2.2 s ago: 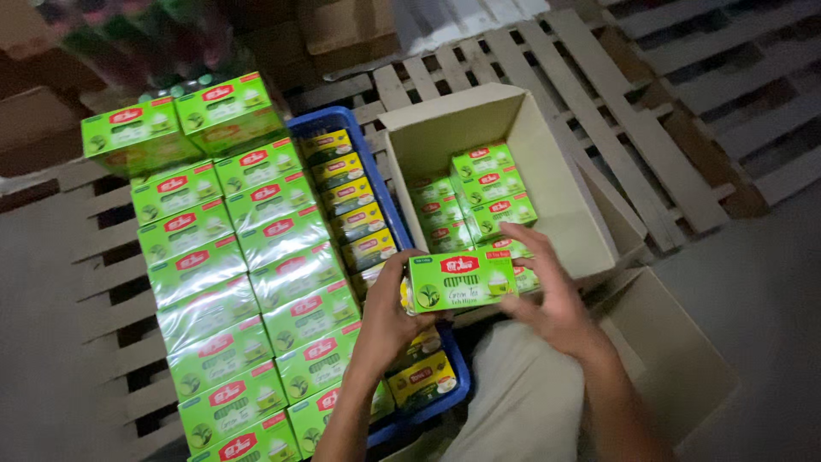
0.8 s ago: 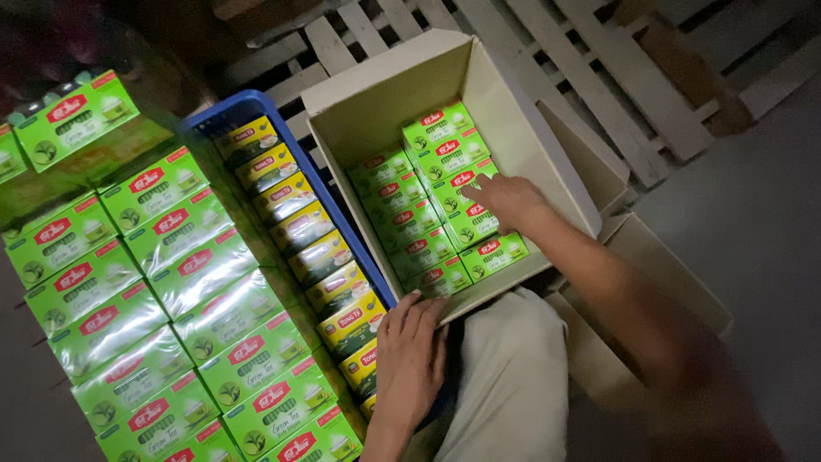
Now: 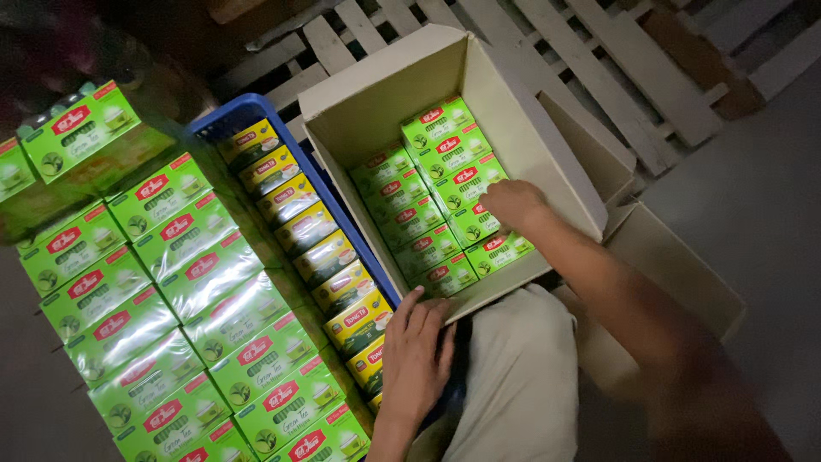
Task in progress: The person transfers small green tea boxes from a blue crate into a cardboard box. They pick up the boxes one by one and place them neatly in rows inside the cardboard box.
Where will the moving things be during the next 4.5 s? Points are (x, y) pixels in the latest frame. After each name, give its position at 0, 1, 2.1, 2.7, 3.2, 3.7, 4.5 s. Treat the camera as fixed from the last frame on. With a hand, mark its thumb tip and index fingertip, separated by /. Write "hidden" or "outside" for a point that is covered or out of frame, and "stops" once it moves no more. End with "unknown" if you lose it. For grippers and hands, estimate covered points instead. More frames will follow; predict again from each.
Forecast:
green tea box: (13, 172) (13, 172) (13, 172) (27, 187) outside (245, 361) (378, 338)
left hand: (454, 327)/(452, 306) (466, 442)/(451, 377) outside (36, 231)/outside (8, 349)/outside (237, 418)/(173, 363) (343, 400)/(310, 328)
right hand: (505, 236)/(493, 206) (428, 271)/(425, 255) unknown

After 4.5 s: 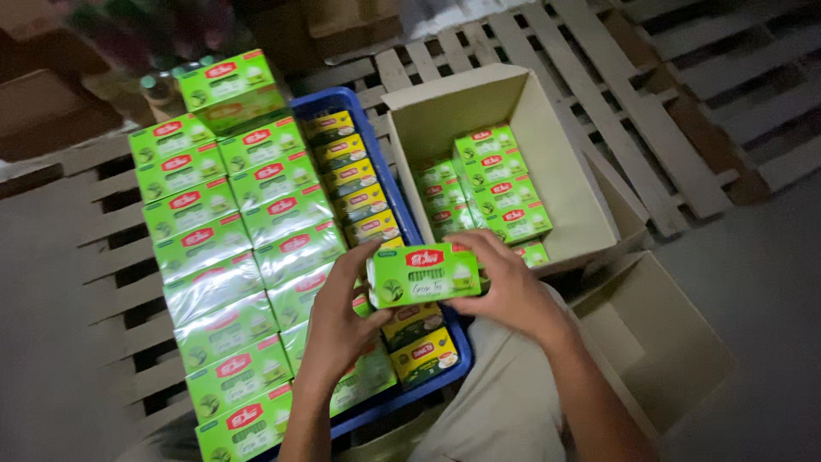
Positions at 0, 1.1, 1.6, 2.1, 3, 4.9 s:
green tea box: (425, 275) (526, 252) (522, 265) (525, 267) (525, 266) hidden
green tea box: (227, 83) (227, 83) (227, 83) (227, 83) (227, 83) (248, 105)
left hand: (387, 318)/(380, 245) (474, 307)/(464, 276) (475, 305)/(465, 279) (474, 308)/(465, 279) (467, 303)/(465, 284) (244, 146)/(205, 97)
right hand: (449, 301)/(445, 243) (533, 237)/(521, 225) (526, 258)/(508, 249) (525, 258)/(522, 251) (548, 254)/(538, 261) (475, 255)/(477, 247)

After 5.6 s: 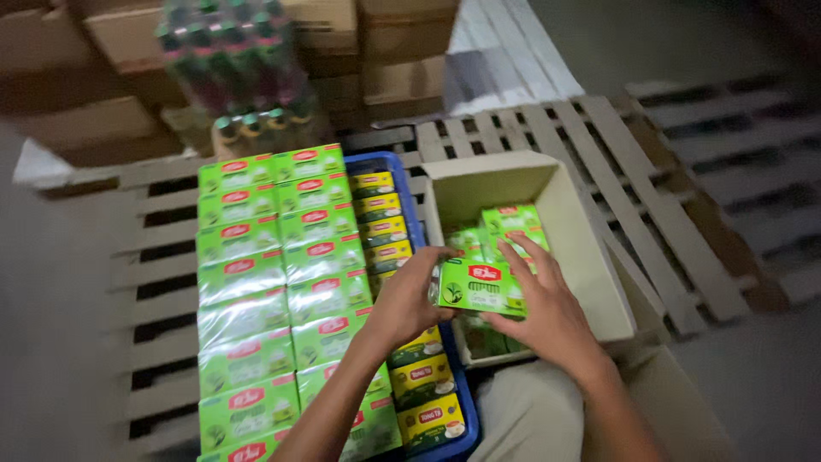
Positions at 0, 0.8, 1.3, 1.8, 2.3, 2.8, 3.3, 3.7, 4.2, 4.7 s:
green tea box: (481, 287) (498, 272) (460, 222) (455, 228) (457, 232) (453, 235) (454, 232) (464, 229) stops
green tea box: (247, 449) (247, 449) (247, 449) (247, 449) (247, 449) (247, 449) (247, 449) (247, 449) (247, 449) (271, 460)
left hand: (455, 313)/(457, 250) (497, 351)/(488, 312) (500, 390)/(495, 370) (493, 383)/(488, 375) (486, 392)/(480, 386) (478, 388)/(474, 392) (479, 389)/(478, 384) (486, 392)/(481, 363) outside/(454, 460) outside/(221, 438)
right hand: (489, 316)/(499, 242) (505, 298)/(501, 262) (469, 242)/(460, 207) (466, 248)/(455, 218) (467, 248)/(453, 228) (458, 252)/(457, 230) (455, 262)/(456, 226) (456, 293)/(459, 268) (481, 305)/(478, 297) (489, 301)/(486, 293)

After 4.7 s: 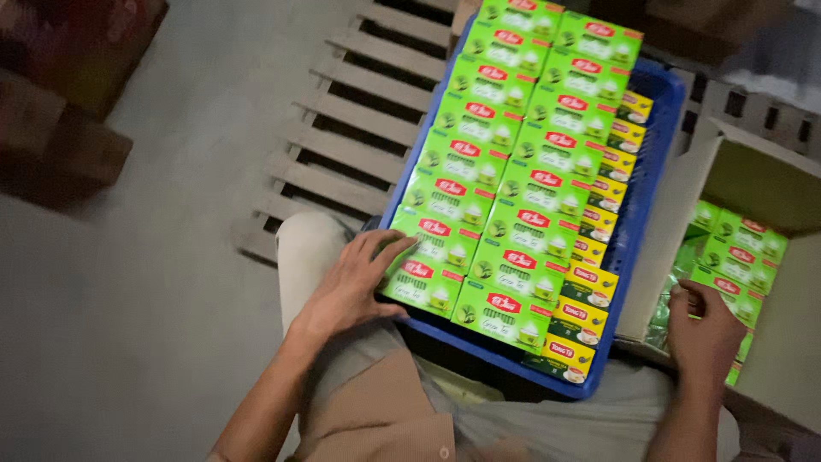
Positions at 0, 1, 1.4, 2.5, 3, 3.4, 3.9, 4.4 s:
green tea box: (421, 284) (385, 273) (440, 264) (735, 337) (665, 235) (655, 233) (654, 238) (658, 246)
left hand: (407, 320)/(414, 241) (374, 300)/(360, 236) (417, 290)/(408, 209) (667, 334)/(658, 286) (647, 377)/(673, 343) (644, 374)/(668, 343) (618, 365)/(670, 344) (618, 380)/(662, 356)
right hand: (681, 294)/(680, 284) (679, 286)/(678, 283) (695, 288)/(689, 280) (755, 375)/(781, 323) (657, 256)/(670, 212) (652, 255)/(665, 216) (637, 259)/(657, 239) (658, 261)/(654, 240)

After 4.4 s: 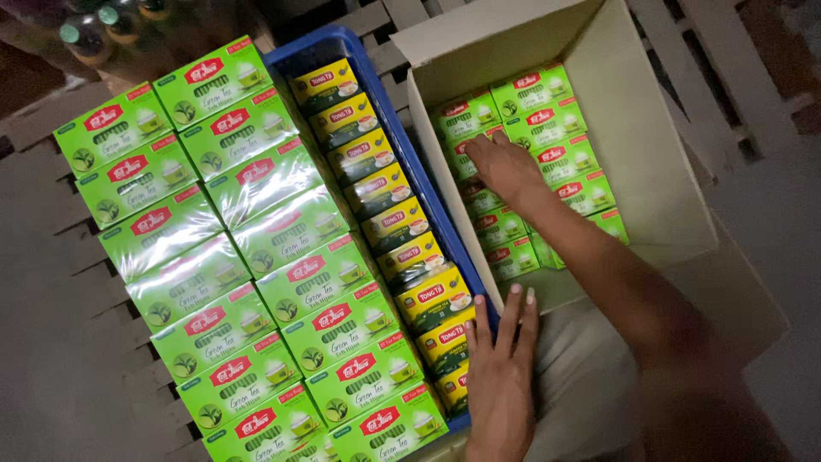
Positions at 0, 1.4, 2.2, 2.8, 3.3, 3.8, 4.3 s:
green tea box: (390, 430) (390, 430) outside (472, 404) (542, 350) (511, 177) (476, 183)
left hand: (522, 352)/(535, 298) outside/(313, 430) outside/(310, 441) (451, 435)/(410, 365) (495, 357)/(470, 285) (498, 338)/(510, 301) (494, 332)/(511, 302)
right hand: (486, 165)/(468, 150) (502, 213)/(500, 209) (576, 234)/(570, 225) (535, 436)/(495, 310) (565, 371)/(535, 294) (530, 210)/(525, 147) (498, 203)/(471, 161)

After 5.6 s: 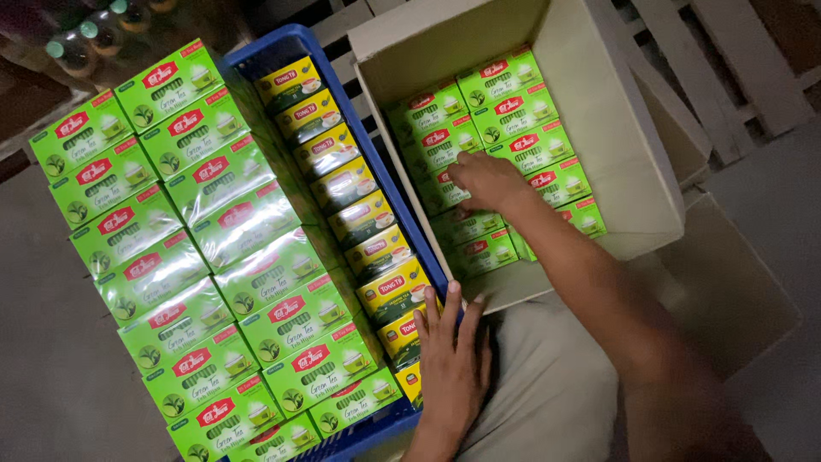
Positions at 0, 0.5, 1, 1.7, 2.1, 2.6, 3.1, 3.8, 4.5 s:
green tea box: (226, 421) (226, 421) (226, 421) (223, 426) (235, 412) (209, 432) (192, 434) (434, 358) (492, 165)
left hand: (477, 340)/(481, 300) (478, 343)/(480, 300) outside/(426, 416) outside/(130, 425) (225, 453)/(157, 428) outside/(156, 439) outside/(127, 440) (412, 384)/(377, 316) (468, 334)/(461, 287)
right hand: (465, 209)/(466, 188) (471, 207)/(458, 170) (455, 255)/(446, 239) (458, 244)/(466, 226) (462, 241)/(469, 223) (461, 242)/(468, 221) (462, 232)/(459, 221) (447, 419)/(428, 328) (513, 200)/(528, 152)

